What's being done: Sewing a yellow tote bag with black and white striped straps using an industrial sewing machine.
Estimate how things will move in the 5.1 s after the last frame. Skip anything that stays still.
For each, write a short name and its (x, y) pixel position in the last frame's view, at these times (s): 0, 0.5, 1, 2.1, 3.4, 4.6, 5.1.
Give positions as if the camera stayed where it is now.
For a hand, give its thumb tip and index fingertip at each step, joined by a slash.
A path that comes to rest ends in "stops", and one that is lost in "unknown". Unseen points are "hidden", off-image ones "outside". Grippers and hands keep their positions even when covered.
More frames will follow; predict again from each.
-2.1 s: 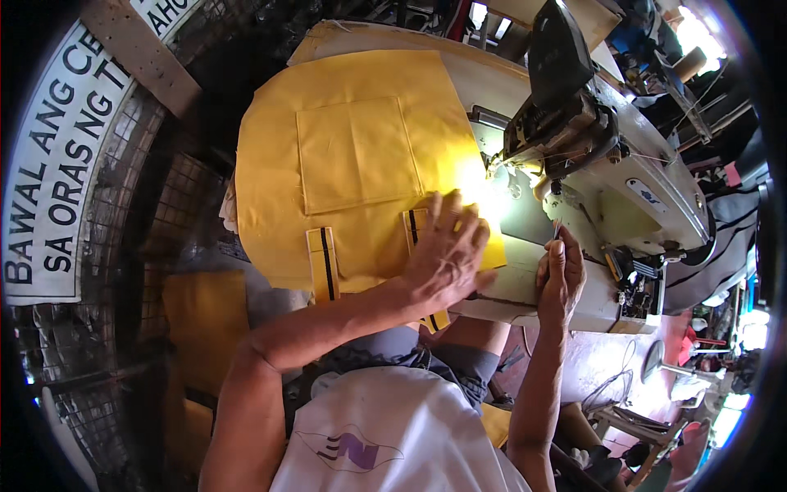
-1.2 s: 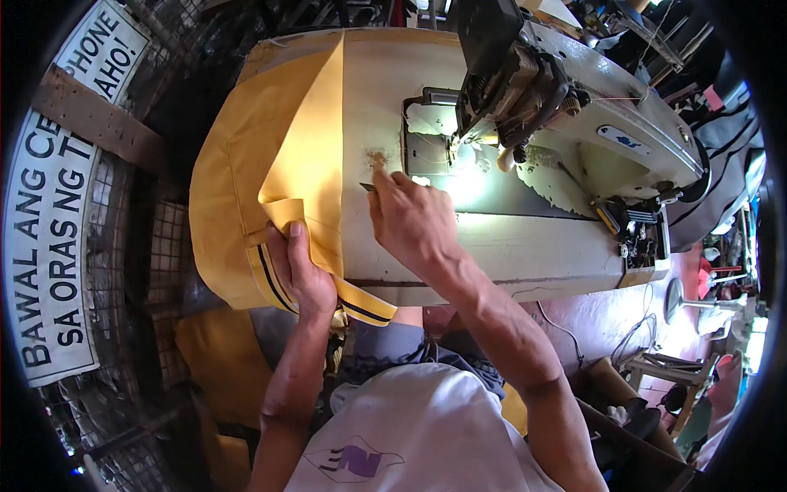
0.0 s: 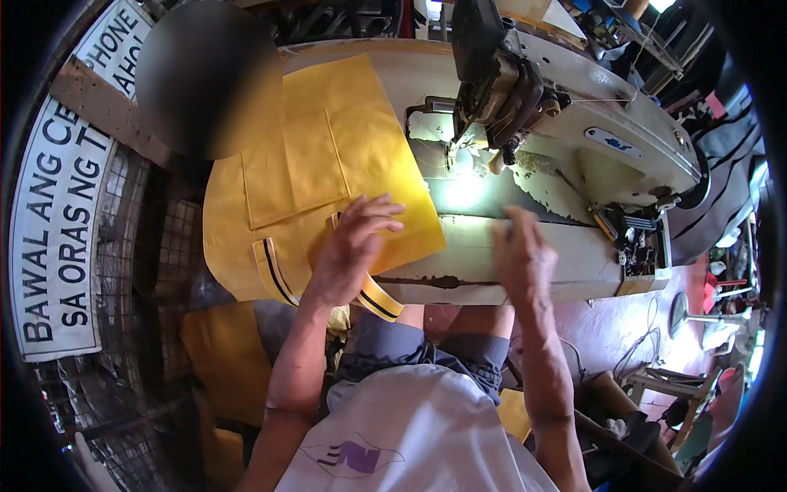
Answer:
yellow tote bag panel with striped strap: (317, 178) (296, 198) (304, 216) (195, 449) hidden hidden hidden
purple-handled thread snips: (493, 223) (561, 227) (572, 218) (584, 198) (567, 228) (562, 234) (565, 235)
left hand: (377, 235)/(388, 218) (372, 290)/(377, 282) (324, 298)/(333, 288) (184, 488)/(164, 483) (294, 355)/(293, 333) (417, 131)/(400, 98) (405, 113)/(389, 86)
right hand: (497, 225)/(507, 211) (555, 220)/(563, 210) (564, 208)/(573, 199) (575, 190)/(585, 183) (562, 227)/(569, 213) (558, 232)/(567, 219) (562, 233)/(570, 220)

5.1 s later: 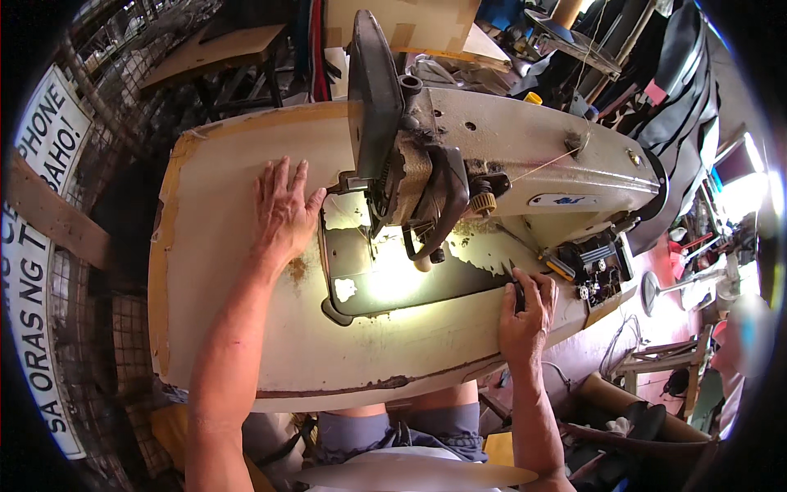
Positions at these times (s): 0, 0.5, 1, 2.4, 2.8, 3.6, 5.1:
left hand: (321, 192)/(301, 162) (313, 194)/(298, 166) (295, 195)/(293, 172) unknown
right hand: (513, 289)/(520, 273) (510, 291)/(518, 274) (500, 287)/(510, 271) (523, 264)/(539, 251) (522, 265)/(535, 249) (533, 269)/(547, 257) (527, 390)/(540, 380)

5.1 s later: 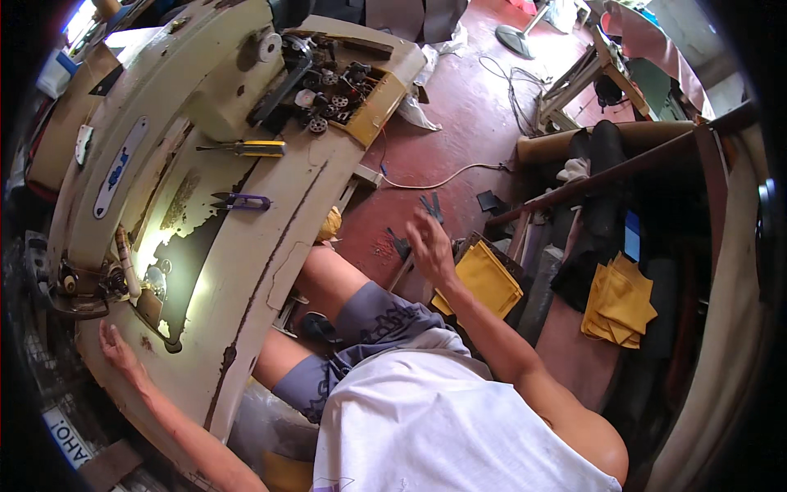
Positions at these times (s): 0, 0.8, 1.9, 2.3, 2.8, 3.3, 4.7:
left hand: (110, 326)/(103, 318) (126, 314)/(115, 312) (112, 295)/(105, 297) (109, 298)/(107, 296) (108, 338)/(102, 333) (163, 423)/(152, 417) (362, 488)/(358, 490)
right hand: (411, 231)/(417, 210) (140, 25)/(144, 24) (200, 14)/(228, 28) (248, 16)/(263, 29) (397, 94)/(386, 97) (422, 281)/(414, 273) (217, 378)/(196, 371)

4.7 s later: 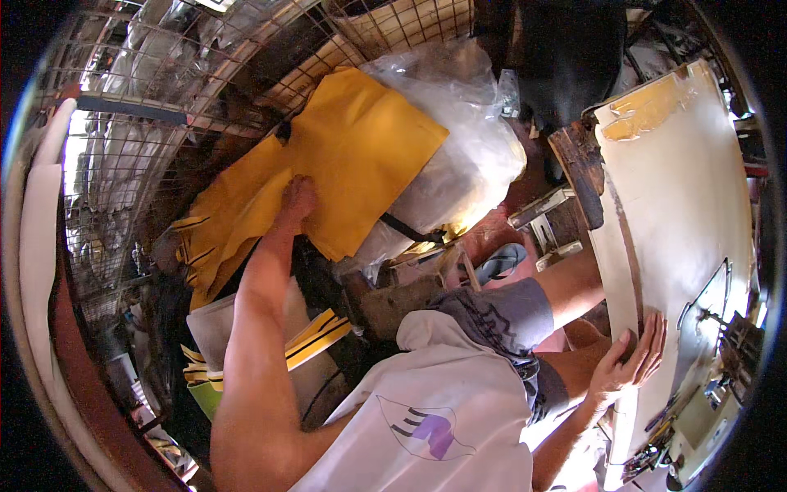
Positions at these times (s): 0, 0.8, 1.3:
left hand: (316, 192)/(313, 180) (287, 205)/(286, 197) (291, 192)/(283, 182)

